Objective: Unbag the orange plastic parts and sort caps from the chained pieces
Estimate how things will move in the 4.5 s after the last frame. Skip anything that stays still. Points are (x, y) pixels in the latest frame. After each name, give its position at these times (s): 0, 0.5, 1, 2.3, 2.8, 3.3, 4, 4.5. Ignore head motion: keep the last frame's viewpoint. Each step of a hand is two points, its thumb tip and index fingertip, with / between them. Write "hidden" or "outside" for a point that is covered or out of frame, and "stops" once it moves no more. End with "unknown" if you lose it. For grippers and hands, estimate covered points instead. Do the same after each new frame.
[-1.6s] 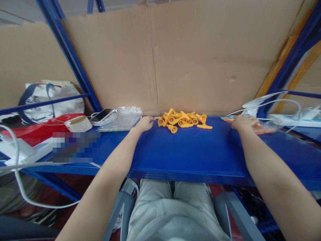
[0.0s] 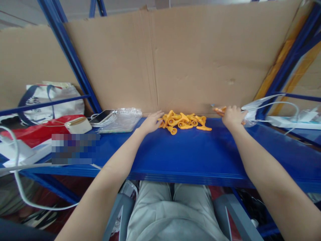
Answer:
clear plastic bag with colorful header: (229, 113) (207, 104) (195, 110) (196, 113) (200, 112) (198, 110) (193, 109) (193, 107)
left hand: (161, 120)/(165, 114) (170, 125)/(174, 116) (173, 125)/(178, 121) (173, 120)/(173, 111) (195, 112)/(192, 113) (190, 102)/(191, 103) (181, 101)/(184, 105) (184, 98)/(182, 99)
right hand: (227, 112)/(226, 109) (211, 108)/(209, 101) (197, 111)/(197, 107) (195, 113)/(200, 113) (198, 115)/(201, 113) (201, 111)/(202, 112) (204, 96)/(205, 105) (205, 94)/(206, 99)

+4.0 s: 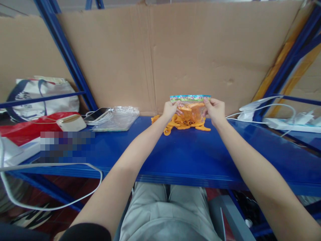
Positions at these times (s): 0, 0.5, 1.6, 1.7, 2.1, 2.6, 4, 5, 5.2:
clear plastic bag with colorful header: (191, 109) (191, 108) (188, 111) (188, 111) (186, 111) (187, 111) (175, 107) (157, 86) (153, 70)
left hand: (179, 101)/(182, 105) (182, 98)/(180, 99) (186, 110)/(183, 105) (187, 111)/(183, 104) (180, 108)/(179, 108) (186, 107)/(185, 102) (170, 96)/(168, 96) (149, 69)/(148, 72) (143, 62)/(141, 59)
right hand: (202, 97)/(203, 105) (203, 94)/(204, 100) (200, 105)/(200, 109) (200, 106)/(199, 109) (192, 105)/(191, 107) (194, 106)/(193, 109) (187, 121)/(187, 113) (187, 124)/(187, 120) (188, 125)/(187, 119)

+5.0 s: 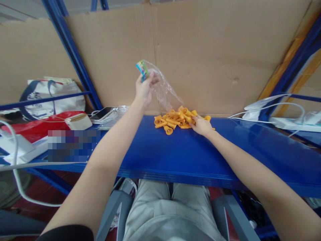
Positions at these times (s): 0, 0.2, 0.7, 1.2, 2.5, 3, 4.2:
clear plastic bag with colorful header: (160, 85) (156, 69) (170, 101) (177, 106) (188, 109) (180, 102) (182, 117)
left hand: (153, 68)/(152, 71) (147, 61)/(145, 59) (165, 99)/(166, 99) (171, 104)/(170, 110) (172, 113)/(168, 112) (167, 108)/(165, 110) (168, 106)/(165, 115)
right hand: (190, 123)/(190, 119) (191, 124)/(190, 119) (193, 125)/(189, 120) (188, 107)/(183, 111) (204, 101)/(200, 104) (190, 105)/(191, 113) (192, 104)/(195, 111)

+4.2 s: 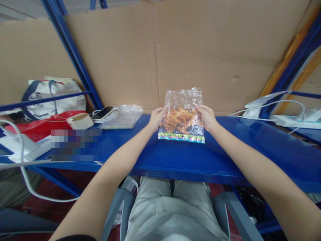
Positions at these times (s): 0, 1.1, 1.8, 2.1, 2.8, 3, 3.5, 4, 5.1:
clear plastic bag with colorful header: (183, 115) (176, 120) (181, 122) (180, 122) (188, 119) (186, 116) (190, 107) (189, 105) hidden
left hand: (168, 104)/(166, 113) (161, 100)/(162, 110) (166, 106)/(164, 110) (164, 105)/(163, 109) (173, 108)/(170, 116) (170, 108)/(168, 115) (175, 114)/(171, 102) (174, 122)/(189, 116) unknown
right hand: (193, 103)/(196, 110) (191, 104)/(196, 112) (192, 107)/(194, 110) (193, 108)/(196, 111) (205, 102)/(205, 102) (203, 101)/(205, 103) (201, 100)/(204, 105) (203, 97)/(202, 99) (187, 122)/(186, 111)

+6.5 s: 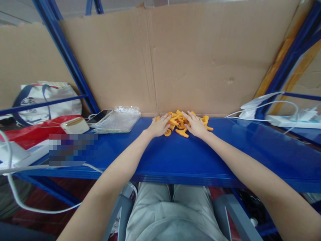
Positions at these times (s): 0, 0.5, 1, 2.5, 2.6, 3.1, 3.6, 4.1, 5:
orange plastic cap: hidden hidden (190, 104) (184, 117) (184, 117) (185, 117) (184, 119) (216, 109) (217, 119)
orange T-shaped piece with chain: hidden hidden (174, 108) (173, 119) (173, 119) (173, 118) (173, 120) (157, 112) (148, 118)
left hand: (169, 123)/(172, 114) (170, 123)/(173, 116) (173, 118)/(175, 107) (172, 120)/(173, 121) (172, 120)/(173, 121) (173, 119)/(174, 120) (174, 121)/(174, 123) (156, 114)/(159, 113) unknown
right hand: (186, 124)/(182, 112) (187, 119)/(183, 116) (190, 108)/(193, 105) (182, 121)/(181, 115) (182, 121)/(180, 115) (184, 121)/(180, 115) (184, 123)/(178, 118) (211, 112)/(214, 111) (215, 123)/(214, 122)

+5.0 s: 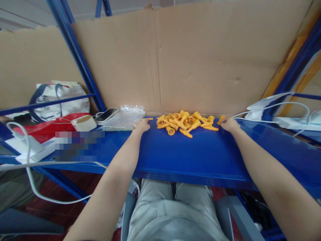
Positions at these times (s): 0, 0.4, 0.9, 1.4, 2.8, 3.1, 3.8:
orange plastic cap: (221, 120) (221, 119) (221, 119) (220, 120) (220, 119) (220, 118) (209, 116)
right hand: (219, 123)/(219, 123) (219, 124)/(216, 122) (218, 125)/(215, 122) (216, 125)/(214, 122) (216, 125)/(214, 123) (217, 124)/(213, 122) (204, 121)/(202, 119)

